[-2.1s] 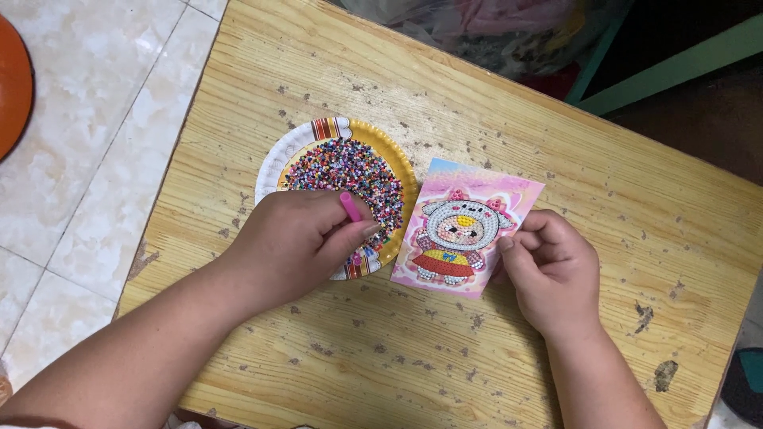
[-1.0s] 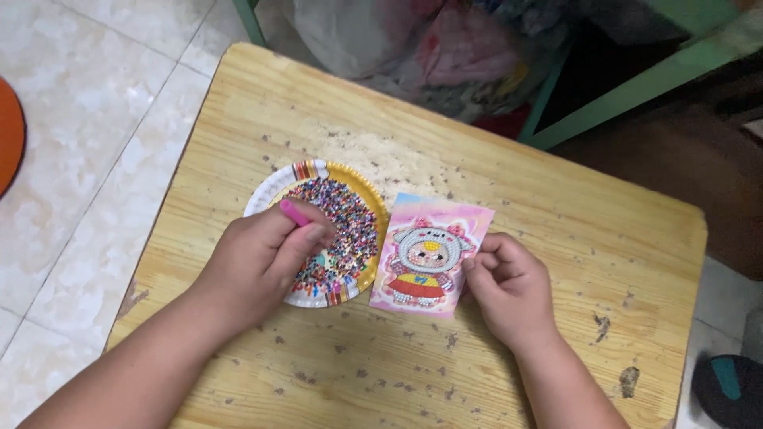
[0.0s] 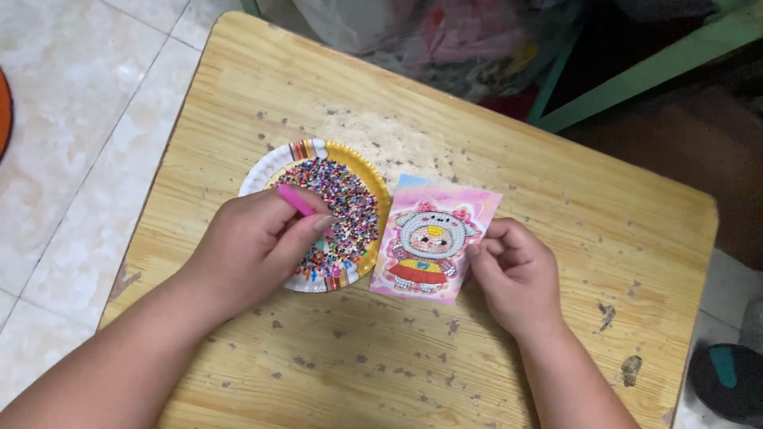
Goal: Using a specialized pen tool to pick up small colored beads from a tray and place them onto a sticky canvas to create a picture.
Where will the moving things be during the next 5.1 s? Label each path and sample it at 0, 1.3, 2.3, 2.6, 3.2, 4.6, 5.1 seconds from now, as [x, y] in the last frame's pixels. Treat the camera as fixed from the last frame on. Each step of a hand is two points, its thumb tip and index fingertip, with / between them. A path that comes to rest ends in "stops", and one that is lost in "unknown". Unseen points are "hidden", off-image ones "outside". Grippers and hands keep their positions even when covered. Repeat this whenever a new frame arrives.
pink applicator pen: [302, 206] [329, 221] [329, 227] [369, 292] [396, 277] [409, 280] [305, 156]
left hand: [323, 222]/[326, 223] [343, 238]/[345, 238] [348, 242]/[362, 232] [380, 290]/[405, 266] [421, 270]/[430, 258] [427, 271]/[436, 264] [330, 159]/[337, 169]

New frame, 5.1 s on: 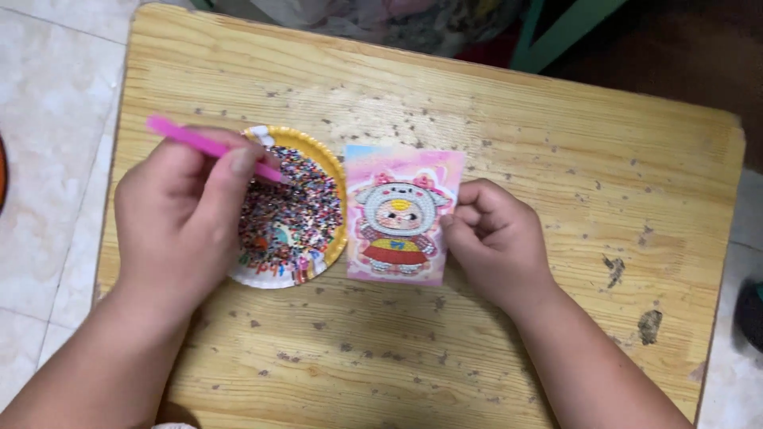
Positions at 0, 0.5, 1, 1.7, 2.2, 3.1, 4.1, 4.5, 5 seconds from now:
pink applicator pen: [217, 149] [252, 155] [261, 167] [285, 199] [263, 174] [280, 192] [279, 169] stops
left hand: [245, 148]/[262, 157] [276, 166]/[277, 185] [280, 183]/[281, 191] [307, 217]/[300, 235] [283, 186]/[286, 199] [302, 208]/[278, 231] [301, 184]/[302, 189] stops
right hand: [446, 217]/[439, 213] [451, 216]/[448, 215] stops

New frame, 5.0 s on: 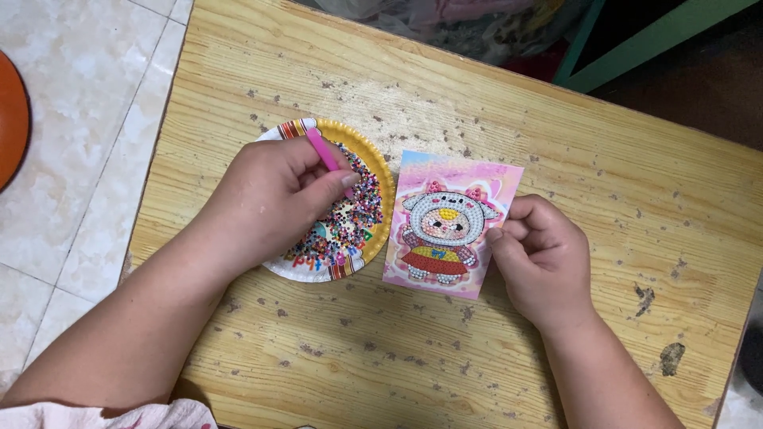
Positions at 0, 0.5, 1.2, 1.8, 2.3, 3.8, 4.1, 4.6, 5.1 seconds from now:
pink applicator pen: [329, 161] [317, 149] [341, 165] [340, 167] [341, 166] [336, 160] [319, 143] [308, 165] [319, 176]
left hand: [349, 177]/[350, 185] [338, 158]/[331, 170] [363, 189]/[362, 187] [364, 190]/[347, 196] [363, 190]/[344, 195] [362, 185]/[346, 191] [348, 162]/[347, 165] [327, 183]/[328, 197] [338, 199]/[324, 214]

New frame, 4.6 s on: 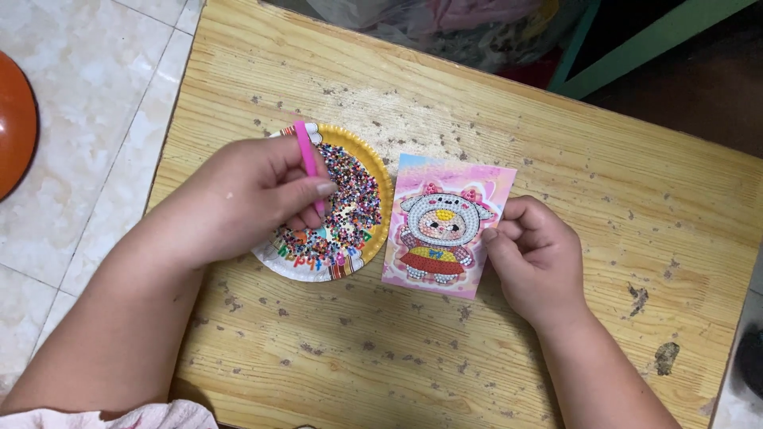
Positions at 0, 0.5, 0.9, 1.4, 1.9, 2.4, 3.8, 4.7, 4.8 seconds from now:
pink applicator pen: [310, 167] [320, 178] [322, 178] [325, 180] [342, 181] [399, 261] [345, 168] [361, 224] [363, 227]
left hand: [328, 185]/[328, 198] [338, 200]/[325, 215] [341, 199]/[330, 212] [343, 201]/[333, 214] [368, 208]/[377, 204] [419, 263]/[431, 240] [353, 178]/[328, 202] [355, 232]/[332, 235] [355, 239]/[326, 244]

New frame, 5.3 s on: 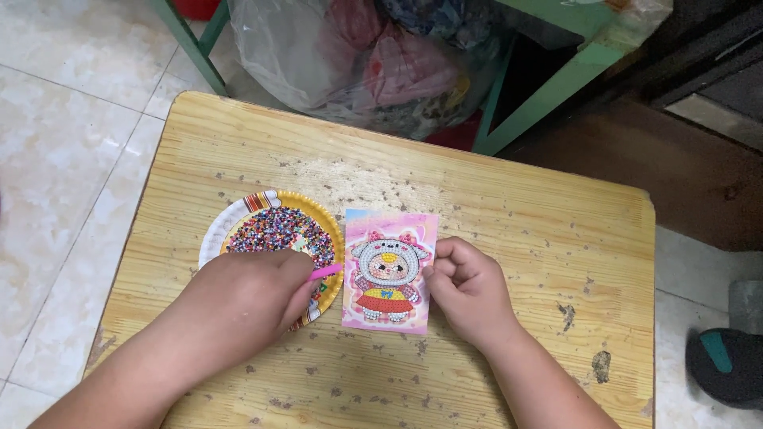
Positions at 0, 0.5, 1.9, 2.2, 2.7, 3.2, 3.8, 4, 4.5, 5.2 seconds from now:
pink applicator pen: [322, 273] [303, 270] [252, 202] [273, 211] [293, 220] [297, 221] [299, 222] [299, 222] [296, 223] [361, 318]
left hand: [315, 287]/[292, 292] [279, 266]/[322, 266] [272, 194]/[291, 219] [295, 214]/[303, 229] [311, 224]/[313, 245] [314, 230]/[310, 232] [317, 230]/[315, 234] [317, 231]/[316, 233] [316, 230]/[319, 238] [367, 308]/[390, 291]

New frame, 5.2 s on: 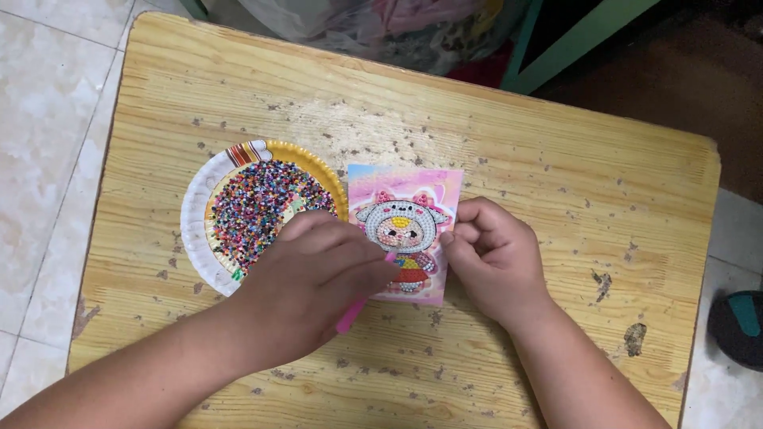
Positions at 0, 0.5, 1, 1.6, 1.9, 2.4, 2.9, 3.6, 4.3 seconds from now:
pink applicator pen: [361, 298] [361, 298] [252, 181] [264, 165] [288, 179] [292, 179] [305, 189] [280, 166] [268, 155]
left hand: [368, 285]/[396, 269] [362, 288]/[392, 267] [281, 191]/[281, 210] [285, 174]/[284, 201] [308, 190]/[288, 230] [303, 198]/[296, 235] [318, 208]/[319, 247] [295, 183]/[300, 230] [284, 174]/[290, 214]

